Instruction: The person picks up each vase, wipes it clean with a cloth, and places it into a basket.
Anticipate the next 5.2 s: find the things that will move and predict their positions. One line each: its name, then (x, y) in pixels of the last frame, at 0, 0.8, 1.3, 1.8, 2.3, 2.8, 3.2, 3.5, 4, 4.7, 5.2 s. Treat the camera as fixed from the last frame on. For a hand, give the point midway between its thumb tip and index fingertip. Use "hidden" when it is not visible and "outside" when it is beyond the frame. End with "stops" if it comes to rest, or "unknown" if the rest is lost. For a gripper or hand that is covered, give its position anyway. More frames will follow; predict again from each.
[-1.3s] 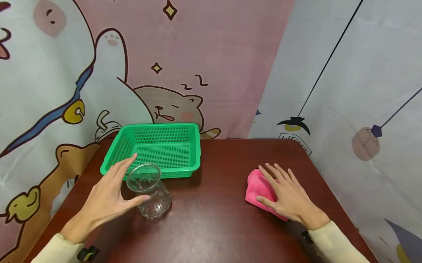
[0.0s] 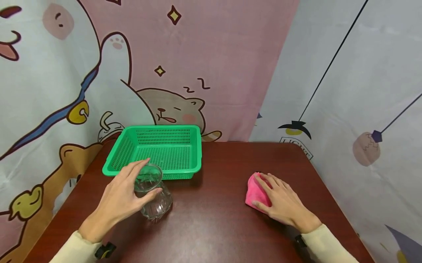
pink cloth: (262, 196) (261, 197) (260, 197) (257, 196) (250, 197) (239, 197) (225, 197) (213, 196) (201, 197) (184, 195) (179, 194)
right hand: (259, 190) (259, 195) (258, 194) (257, 194) (249, 191) (236, 190) (220, 190) (208, 190) (195, 189) (178, 183) (174, 183)

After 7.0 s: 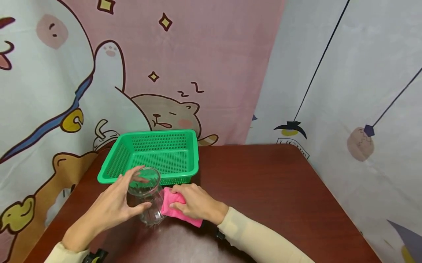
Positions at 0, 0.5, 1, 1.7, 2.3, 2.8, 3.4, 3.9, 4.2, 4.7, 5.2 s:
pink cloth: (180, 206) (183, 209) (182, 210) (176, 202) (173, 199) (173, 196) (173, 195) (173, 198) (174, 199) (178, 204) (182, 207)
right hand: (174, 200) (179, 205) (178, 205) (170, 196) (168, 189) (168, 185) (168, 188) (167, 190) (167, 191) (172, 196) (176, 202)

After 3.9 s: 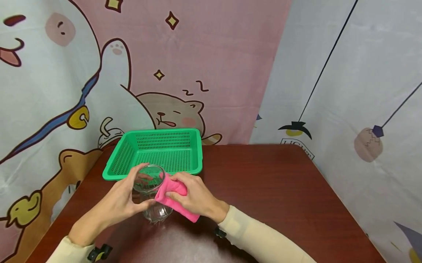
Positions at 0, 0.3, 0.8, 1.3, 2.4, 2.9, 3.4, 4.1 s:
pink cloth: (177, 197) (178, 197) (182, 202) (186, 206) (188, 207) (187, 207) (186, 207) (180, 199)
right hand: (172, 188) (172, 189) (175, 195) (180, 200) (183, 204) (182, 202) (180, 201) (174, 193)

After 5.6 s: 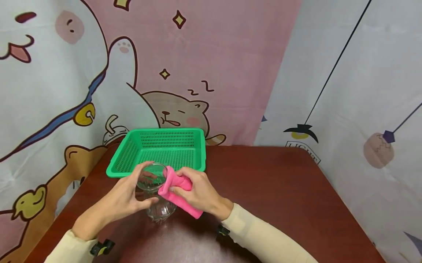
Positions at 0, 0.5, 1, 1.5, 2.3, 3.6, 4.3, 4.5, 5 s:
pink cloth: (180, 192) (180, 195) (181, 196) (183, 198) (188, 204) (191, 208) (190, 208) (190, 208) (188, 204)
right hand: (176, 186) (174, 190) (176, 191) (178, 194) (182, 201) (186, 206) (185, 205) (185, 204) (182, 201)

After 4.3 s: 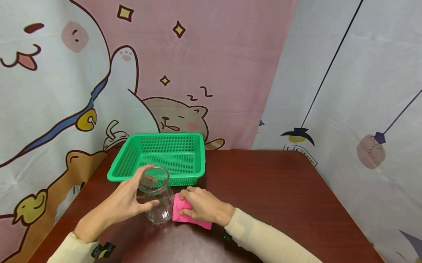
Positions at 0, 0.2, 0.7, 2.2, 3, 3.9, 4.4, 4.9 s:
pink cloth: (190, 210) (190, 210) (188, 207) (181, 198) (181, 190) (180, 192) (179, 194) (179, 197)
right hand: (185, 207) (185, 207) (182, 203) (175, 191) (178, 182) (177, 187) (176, 188) (176, 191)

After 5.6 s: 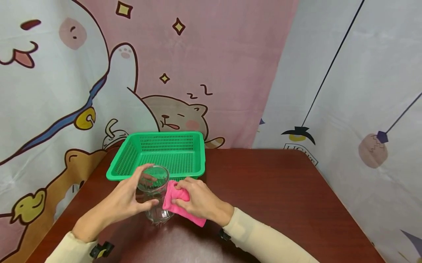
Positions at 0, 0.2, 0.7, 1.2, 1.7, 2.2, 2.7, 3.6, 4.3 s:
pink cloth: (183, 202) (185, 204) (189, 210) (189, 211) (188, 210) (180, 198) (185, 193) (201, 193) (199, 196)
right hand: (178, 196) (180, 199) (184, 205) (184, 206) (182, 205) (175, 192) (180, 185) (196, 184) (194, 189)

